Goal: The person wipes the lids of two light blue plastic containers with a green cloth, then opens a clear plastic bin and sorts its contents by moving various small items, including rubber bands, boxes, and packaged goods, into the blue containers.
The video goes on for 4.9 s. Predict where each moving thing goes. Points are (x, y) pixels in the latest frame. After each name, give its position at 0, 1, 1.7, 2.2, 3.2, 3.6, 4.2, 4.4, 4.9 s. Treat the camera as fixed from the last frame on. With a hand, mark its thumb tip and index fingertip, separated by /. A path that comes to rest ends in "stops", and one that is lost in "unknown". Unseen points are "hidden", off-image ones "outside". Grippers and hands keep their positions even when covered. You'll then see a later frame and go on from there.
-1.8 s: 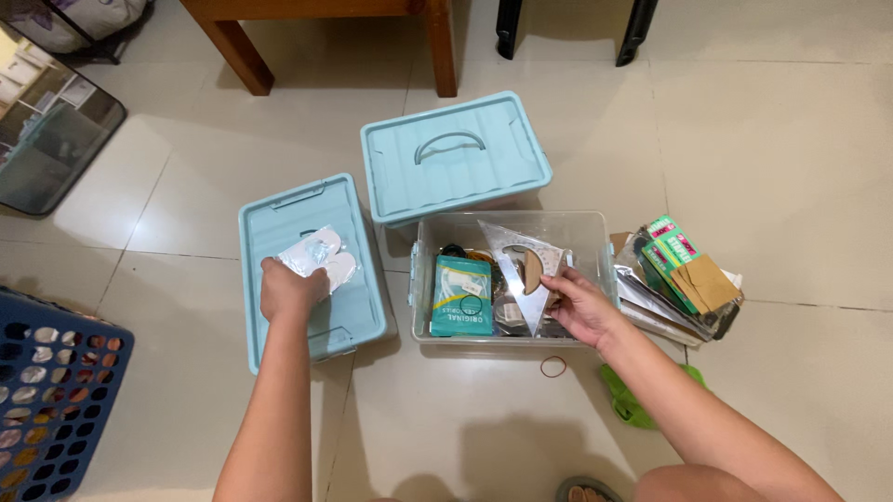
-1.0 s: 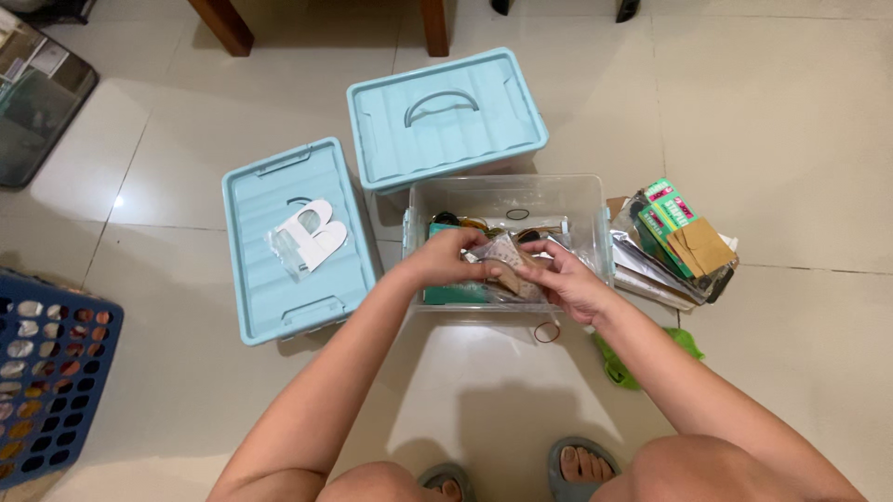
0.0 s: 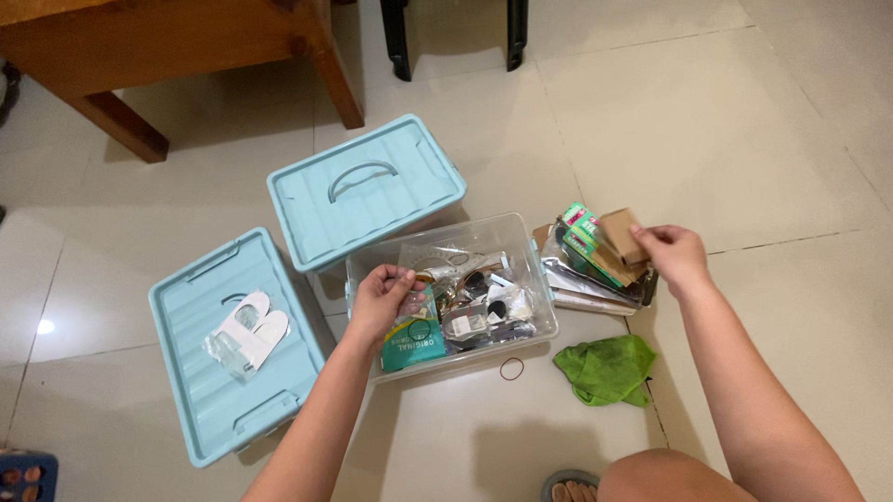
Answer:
clear triangular set square: (440, 268) (420, 275) hidden hidden hidden hidden hidden hidden hidden
white curved letter in clear bag: (465, 323) (465, 323) (465, 323) (453, 287) (340, 290) (356, 278) hidden hidden hidden
teal accessories pouch: (412, 336) (412, 336) (412, 336) (412, 336) (399, 307) (429, 256) (310, 282) (216, 316) (221, 335)
left hand: (409, 274)/(410, 276) (399, 286)/(389, 263) (390, 294)/(383, 270) (383, 293)/(379, 264) (329, 284)/(312, 268) (338, 277)/(325, 257) (321, 280)/(293, 260) (222, 312)/(183, 305) (232, 334)/(189, 333)
right hand: (633, 229)/(641, 237) (503, 300)/(488, 286) (494, 323)/(459, 303) (464, 271)/(461, 276) (422, 294)/(428, 294) (468, 249)/(472, 251) (402, 268)/(404, 274) (410, 309)/(406, 292) (406, 311)/(400, 283)

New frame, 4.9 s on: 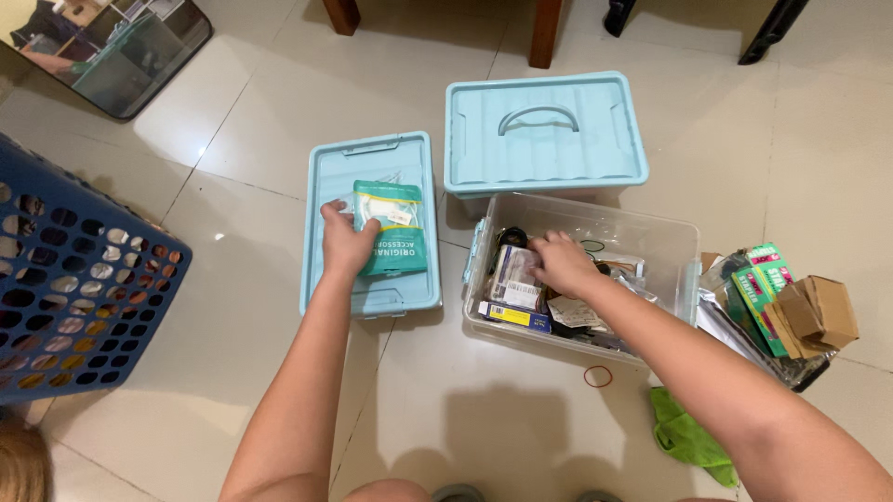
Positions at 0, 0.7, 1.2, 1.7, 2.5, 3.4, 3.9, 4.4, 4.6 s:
teal accessories pouch: (389, 227) (408, 263) stops
cream packet with barcode label: (518, 276) (558, 248) (544, 262) (398, 204) (395, 224) stops
yellow and blue staple box: (515, 317) (515, 317) (515, 317) (515, 317) (519, 325) (528, 319) (536, 244) (369, 194) (329, 236)
left hand: (373, 223)/(338, 205) (501, 221)/(482, 195) (533, 245)/(522, 231) (382, 202)/(368, 192) (442, 216)/(435, 184) (499, 270)/(514, 259) (550, 262)/(515, 207) (377, 195)/(361, 173) (336, 229)/(324, 217)
right hand: (530, 275)/(534, 246) (587, 247)/(595, 243) (575, 252)/(574, 248) (558, 286)/(554, 278) (546, 334)/(543, 321) (552, 332)/(541, 294) (547, 279)/(547, 252) (557, 271)/(557, 255) (587, 303)/(577, 286)

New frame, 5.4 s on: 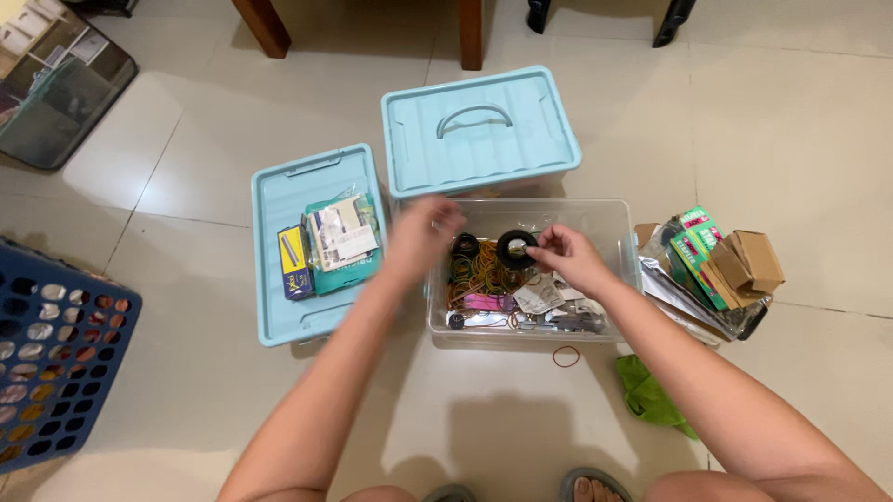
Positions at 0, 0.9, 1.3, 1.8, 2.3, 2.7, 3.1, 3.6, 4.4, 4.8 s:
black tape roll: (516, 250) (579, 240) (577, 246) (527, 243) (500, 261) (483, 260) (481, 260) (481, 260) hidden hidden
black tape roll: (465, 247) (484, 239) (493, 236) (511, 244) (490, 253) (475, 251) (472, 251) (472, 251) hidden hidden
clear bag of small mirror pieces: (580, 270) (580, 270) (580, 270) (580, 270) (580, 270) (562, 267) (561, 270) (555, 270) (523, 221) (477, 176)
left hand: (455, 222)/(452, 213) (478, 259)/(483, 249) (490, 257)/(488, 244) (495, 236)/(510, 227) (502, 247)/(500, 242) (481, 245)/(482, 243) (478, 245)/(479, 242) (479, 246)/(480, 244) (496, 218)/(499, 215) (479, 171)/(458, 160)
right hand: (533, 252)/(541, 251) (585, 242)/(596, 243) (574, 248)/(589, 249) (535, 263)/(543, 232) (570, 249)/(563, 234) (571, 273)/(559, 257) (563, 274)/(550, 262) (556, 268)/(553, 248) (526, 223)/(530, 222) (537, 164)/(520, 178)

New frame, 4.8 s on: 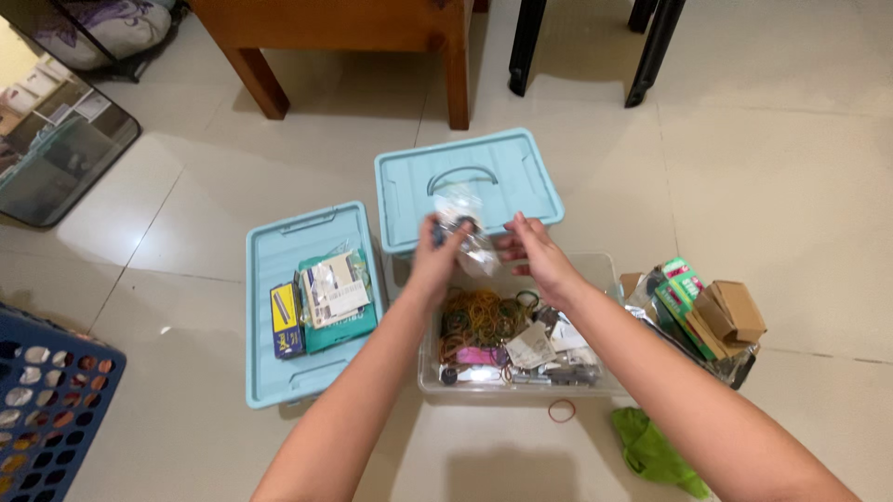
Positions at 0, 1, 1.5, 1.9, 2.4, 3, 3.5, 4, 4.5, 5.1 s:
clear bag of small mirror pieces: (465, 231) (450, 207) stops
clear packet of beige cards: (530, 346) (530, 346) (535, 348) (532, 330) (496, 310) (481, 305) (497, 310) (480, 290) (473, 293) (483, 291)
clear packet with white header card: hidden (559, 306) (556, 317) (556, 291) (557, 322) (566, 331) (529, 297) (481, 302) (471, 307) (478, 315)
clear square adhesive hook: hidden hidden hidden hidden hidden hidden hidden hidden (554, 345) (547, 308)
left hand: (467, 227)/(446, 215) (451, 208)/(389, 185) (526, 350)/(524, 317) (524, 317)/(521, 314) (491, 304)/(466, 281) (472, 301)/(466, 291) (476, 284)/(481, 285) (482, 291)/(469, 275) (469, 292)/(461, 272) (484, 301)/(476, 283)
right hand: (522, 219)/(506, 232) (575, 356)/(559, 314) (571, 327)/(563, 319) (573, 301)/(576, 290) (569, 328)/(554, 315) (578, 337)/(568, 319) (536, 296)/(542, 288) (550, 296)/(551, 288) (565, 360)/(564, 354) (557, 295)/(548, 291)

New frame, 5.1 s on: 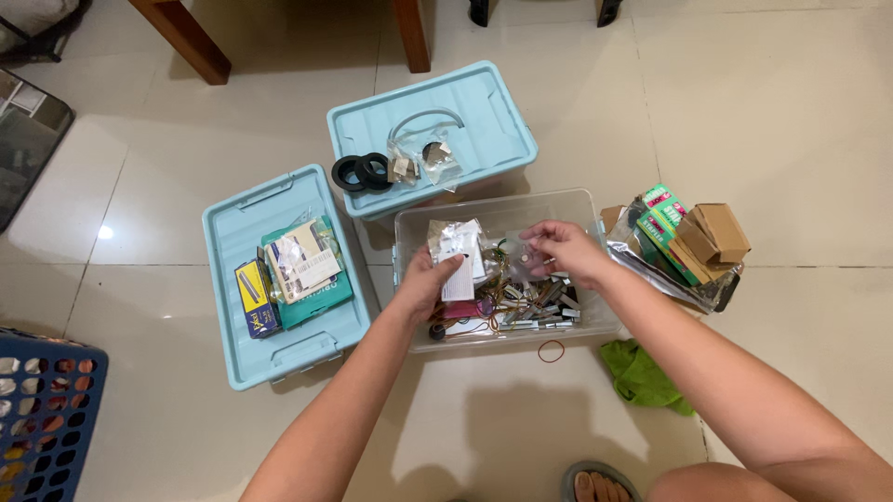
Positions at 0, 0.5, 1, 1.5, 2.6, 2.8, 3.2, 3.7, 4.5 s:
yellow and blue staple box: (257, 298) (257, 298) (257, 298) (257, 298) (358, 256) (436, 259) (472, 283) (470, 291) (462, 284)
clear packet of beige cards: (458, 247) (438, 154) (449, 132) (451, 146) stops
clear packet with white header card: (456, 272) (445, 183) (468, 148) (486, 160) stops
clear square adhesive hook: (525, 257) (510, 162) (499, 137) hidden hidden hidden hidden hidden hidden
left hand: (460, 257)/(450, 240) (440, 160)/(417, 153) (457, 136)/(402, 112) (387, 193)/(341, 161) (365, 295)/(344, 252) (432, 295)/(424, 252) (471, 311)/(470, 271) (470, 315)/(465, 278) (456, 308)/(454, 273)
right hand: (533, 242)/(525, 239) (519, 158)/(518, 138) (503, 163)/(507, 142) (501, 185)/(506, 155) (466, 247)/(456, 241) (475, 254)/(462, 248) (495, 296)/(477, 254) (510, 291)/(495, 254) (552, 295)/(543, 292)

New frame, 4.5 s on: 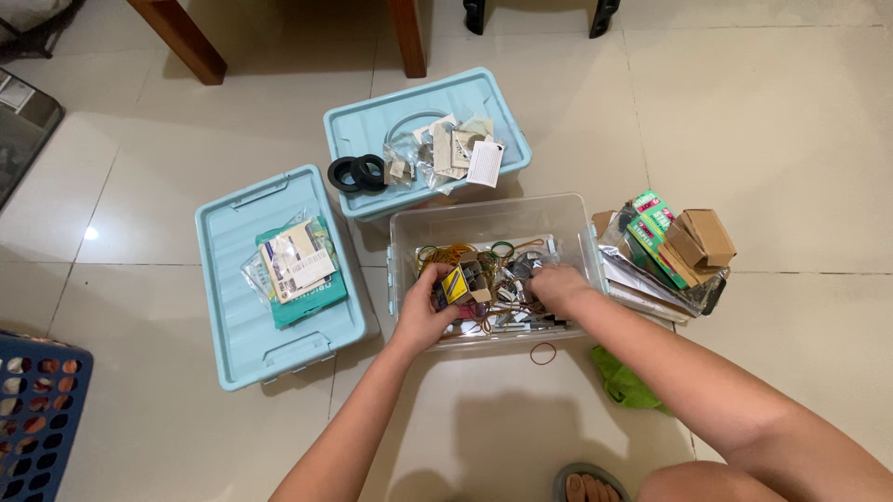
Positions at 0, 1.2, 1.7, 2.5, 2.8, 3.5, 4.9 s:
strip of metal staples: hidden (498, 249) (479, 268) hidden hidden hidden hidden
strip of metal staples: hidden hidden hidden hidden hidden (513, 261) (476, 277)
left hand: (454, 308)/(452, 273) (454, 314)/(453, 278) (467, 313)/(460, 278) (460, 312)/(459, 273) (464, 313)/(459, 274) (458, 315)/(457, 277) (466, 317)/(469, 281)
right hand: (546, 297)/(538, 294) (508, 255)/(511, 240) (479, 276)/(482, 260) (561, 283)/(552, 280) (558, 303)/(553, 301) (527, 265)/(524, 251) (487, 286)/(480, 278)

